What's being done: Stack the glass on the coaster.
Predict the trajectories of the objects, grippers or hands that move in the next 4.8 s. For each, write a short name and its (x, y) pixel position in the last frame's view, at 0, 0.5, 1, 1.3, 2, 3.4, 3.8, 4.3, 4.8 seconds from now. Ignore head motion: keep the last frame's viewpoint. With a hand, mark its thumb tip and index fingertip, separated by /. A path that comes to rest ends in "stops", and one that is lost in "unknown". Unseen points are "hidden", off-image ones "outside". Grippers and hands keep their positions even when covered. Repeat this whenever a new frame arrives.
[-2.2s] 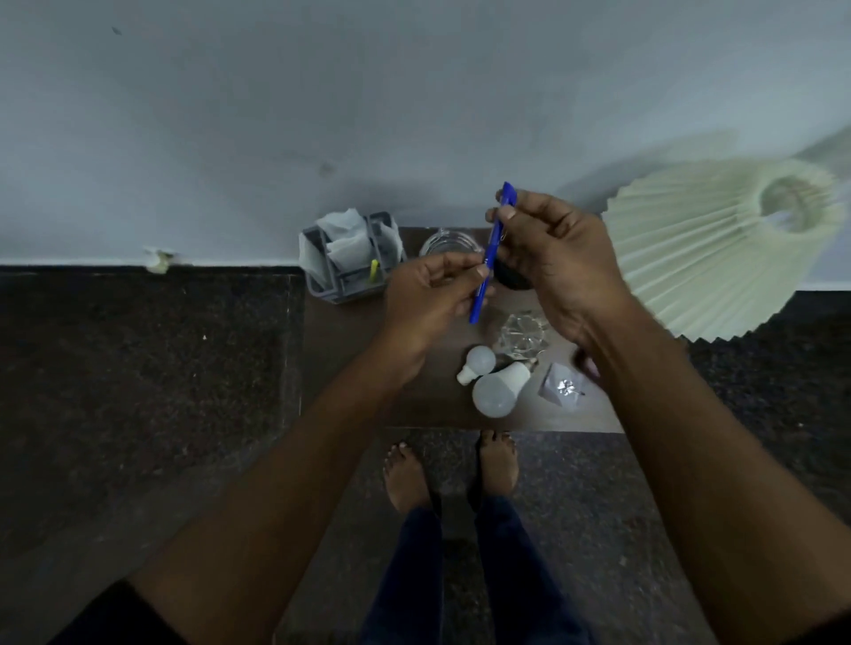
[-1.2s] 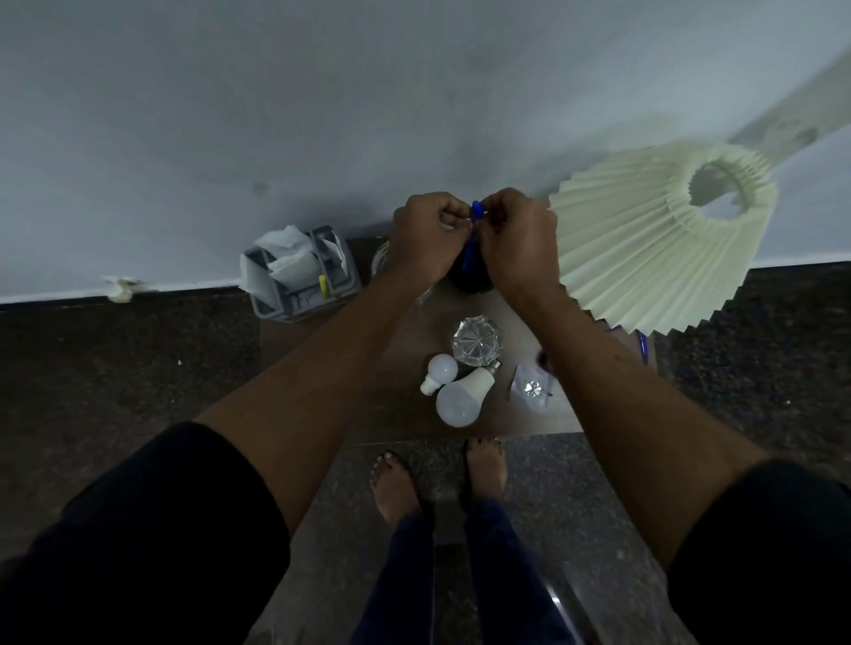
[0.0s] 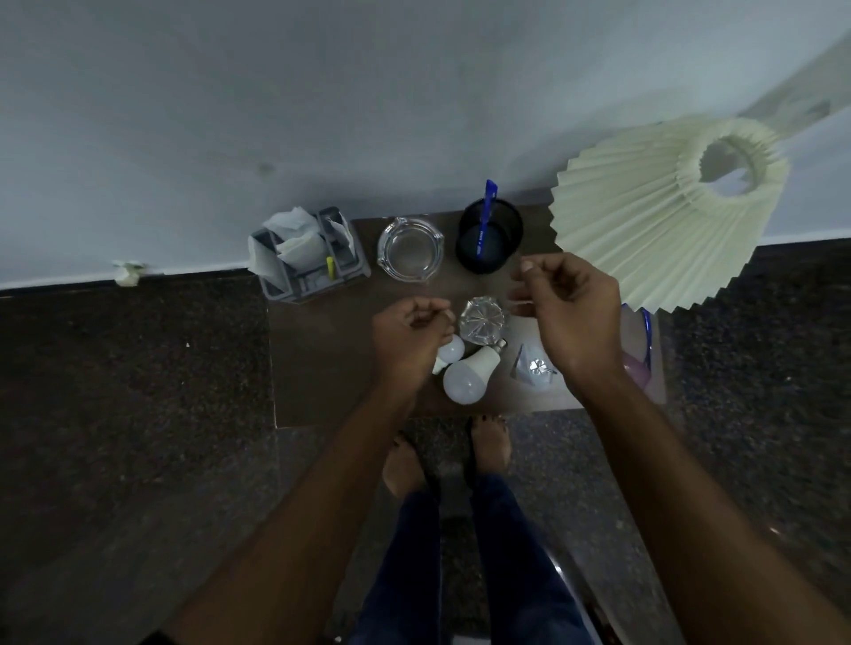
clear drinking glass: (483, 322) (483, 322) (479, 320) (489, 327) (474, 306) (409, 227) (404, 228) stops
left hand: (444, 317)/(446, 309) (447, 323)/(448, 317) (467, 302)/(483, 315) (471, 299)/(491, 317) (465, 291)/(481, 299) (403, 260)/(383, 203) (394, 256)/(384, 199) (406, 258)/(390, 209) (400, 264)/(374, 210)
right hand: (529, 268)/(521, 269) (537, 303)/(529, 307) (485, 282)/(474, 302) (487, 282)/(481, 302) (485, 322)/(505, 275) (415, 258)/(417, 196) (407, 253)/(406, 197) (411, 253)/(409, 203) (413, 259)/(421, 181)

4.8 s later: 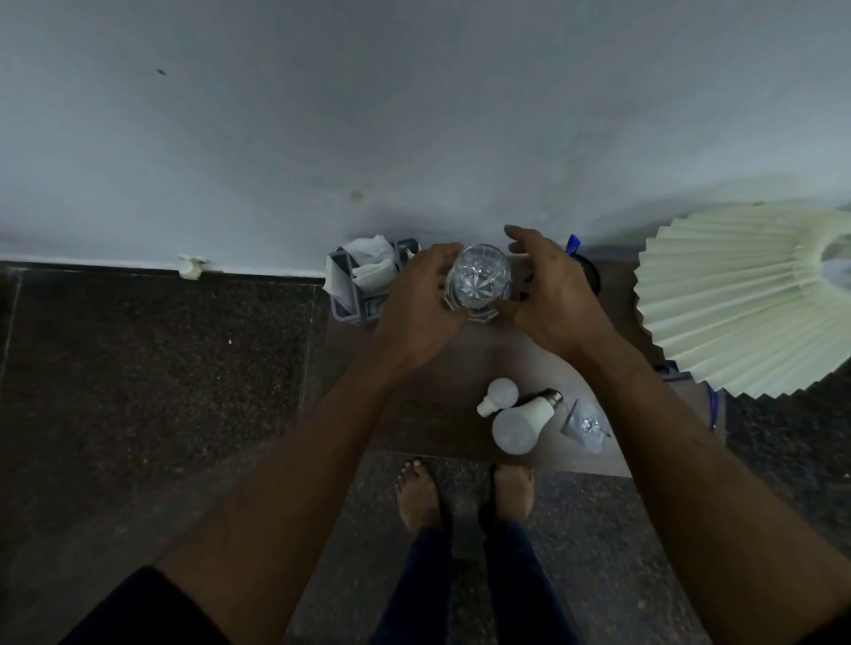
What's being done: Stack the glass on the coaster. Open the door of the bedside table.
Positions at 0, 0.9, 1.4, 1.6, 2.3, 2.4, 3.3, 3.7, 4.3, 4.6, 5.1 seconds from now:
grey desk organizer with tissues: (366, 279) (366, 279) (381, 279) (383, 279) (383, 281) stops
left hand: (478, 307)/(459, 251) (354, 353)/(340, 323) (372, 343)/(332, 299) (374, 339)/(341, 299) (369, 340)/(339, 297) (369, 340)/(335, 297) (411, 407)/(395, 375) (452, 457)/(456, 438) (470, 485)/(473, 477) (470, 469)/(469, 458) (475, 457)/(481, 464)
right hand: (490, 304)/(510, 230) (401, 342)/(435, 284) (377, 324)/(417, 274) (375, 320)/(416, 278) (371, 333)/(411, 290) (371, 334)/(412, 289) (451, 389)/(495, 356) (514, 423)/(536, 396) (557, 502)/(550, 502) (541, 485)/(535, 477) (531, 474)/(519, 477)

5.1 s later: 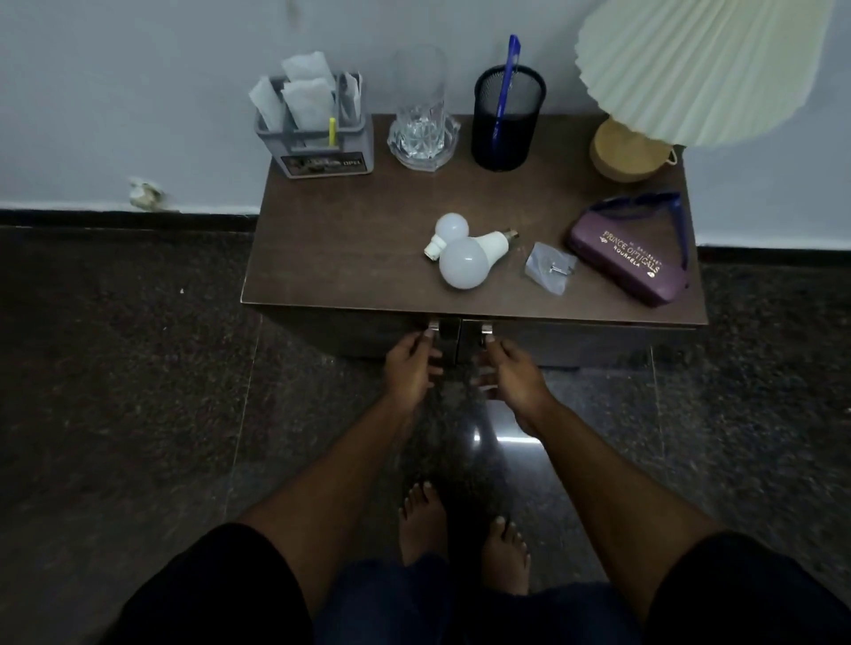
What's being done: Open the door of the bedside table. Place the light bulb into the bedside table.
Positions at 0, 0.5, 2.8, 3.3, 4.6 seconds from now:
dark wooden cabinet door: (359, 334) (376, 348) (284, 366) (287, 358) (291, 363)
dark wooden cabinet door: (572, 346) (563, 368) (666, 450) (673, 469) hidden
left hand: (429, 332)/(436, 340) (428, 339)/(433, 358) (252, 518)/(229, 497) (290, 479)/(251, 454) (419, 271)/(409, 245)
right hand: (491, 339)/(479, 347) (489, 346)/(477, 368) (673, 514)/(680, 489) (669, 488)/(713, 455) (460, 220)/(464, 211)

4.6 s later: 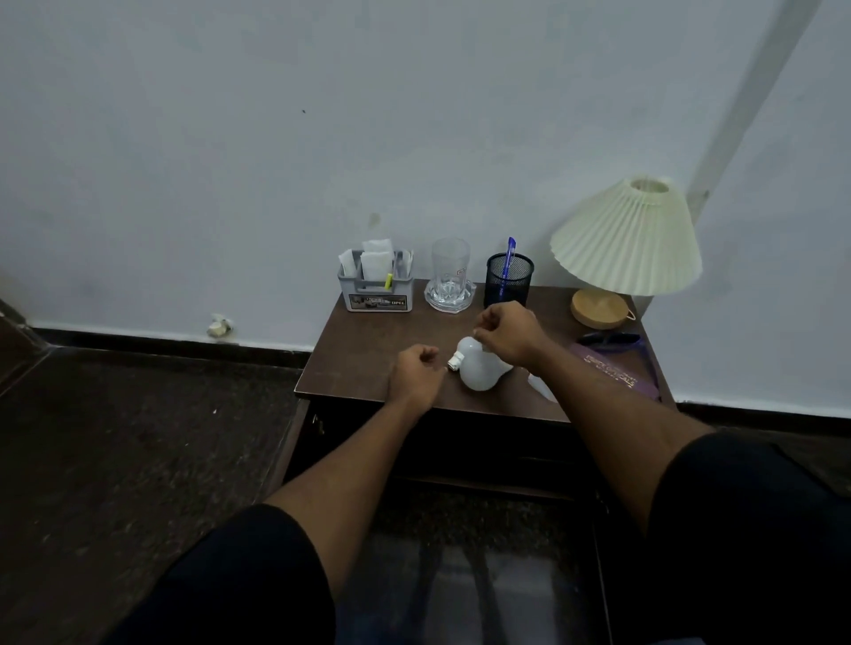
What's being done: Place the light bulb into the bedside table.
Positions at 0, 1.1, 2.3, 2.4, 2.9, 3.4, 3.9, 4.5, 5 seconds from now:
small white light bulb: (464, 351) (452, 333) (402, 453) (397, 446) hidden hidden hidden hidden hidden
left hand: (444, 371)/(436, 353) (429, 350)/(434, 336) (383, 458)/(378, 449) (379, 452)/(375, 445) (369, 426)/(363, 424) (371, 418)/(364, 415) (370, 429)/(366, 427) (386, 451)/(384, 440) (445, 407)/(440, 395)
right hand: (477, 333)/(479, 330) (452, 323)/(455, 320) (403, 464)/(413, 449) (399, 456)/(410, 441) (385, 421)/(387, 424) (383, 401)/(387, 394) (394, 418)/(400, 416) (411, 442)/(421, 427) (485, 387)/(486, 381)

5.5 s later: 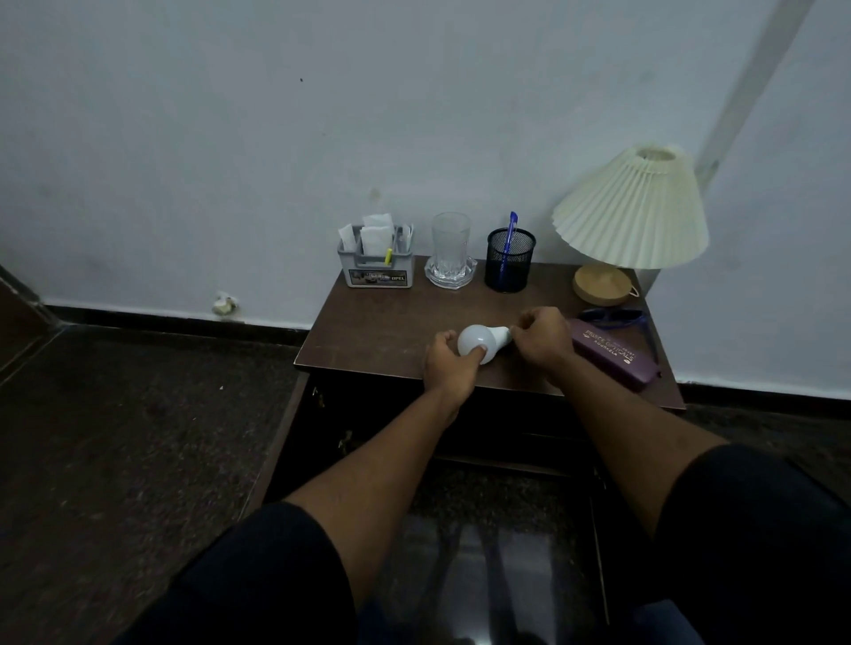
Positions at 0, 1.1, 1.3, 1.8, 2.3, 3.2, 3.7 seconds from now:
large white light bulb: (483, 342) (413, 426) (416, 426) (408, 394) hidden hidden hidden
left hand: (482, 346)/(455, 334) (394, 432)/(390, 423) (402, 431)/(393, 428) (404, 405)/(392, 407) (396, 392)/(396, 391) (423, 449)/(418, 456) (497, 396)/(504, 401)
right hand: (516, 327)/(515, 332) (455, 423)/(457, 416) (451, 424)/(457, 419) (438, 386)/(444, 385) (432, 388)/(442, 380) (459, 422)/(461, 423) (562, 376)/(564, 371)

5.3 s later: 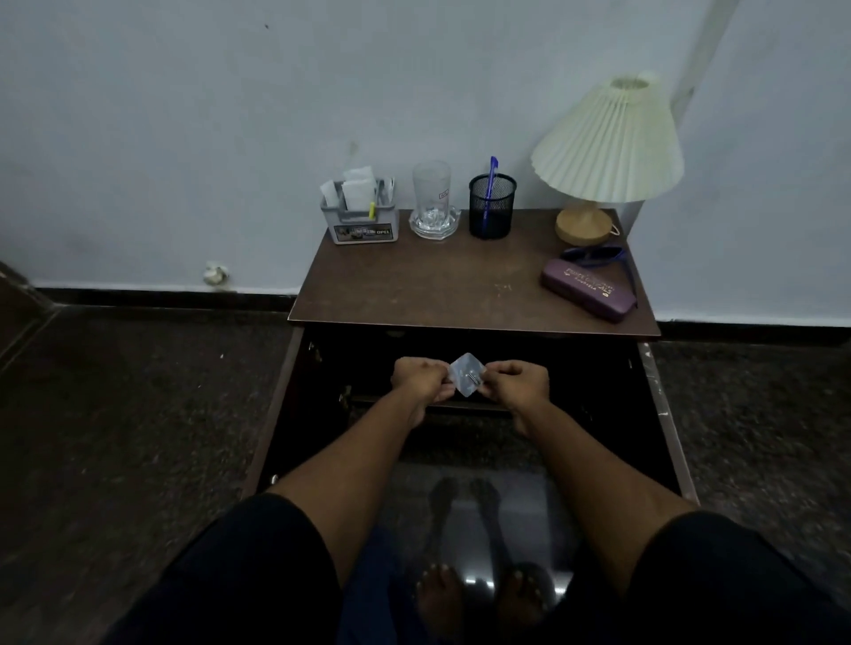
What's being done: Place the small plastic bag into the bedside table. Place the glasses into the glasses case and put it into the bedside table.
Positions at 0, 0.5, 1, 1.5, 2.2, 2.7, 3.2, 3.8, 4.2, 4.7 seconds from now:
blue-framed sunglasses: (594, 255) (594, 255) (594, 255) (594, 255) (594, 255) (593, 255) (601, 243) (536, 247) (497, 238) (500, 247)
left hand: (444, 373)/(450, 373) (434, 357)/(432, 351) (435, 345)/(430, 346) (462, 364)/(467, 364) (563, 325)/(574, 323) (554, 270)/(569, 263) (536, 275)/(549, 267) (505, 249)/(504, 242) (462, 249)/(460, 249) (460, 238)/(460, 236)
right hand: (480, 374)/(483, 374) (483, 354)/(485, 355) (475, 347)/(478, 354) (480, 362)/(483, 365) (582, 314)/(579, 317) (627, 263)/(628, 264) (643, 261)/(639, 261) (580, 261)/(576, 262) (559, 250)/(554, 225) (553, 219)/(555, 211)

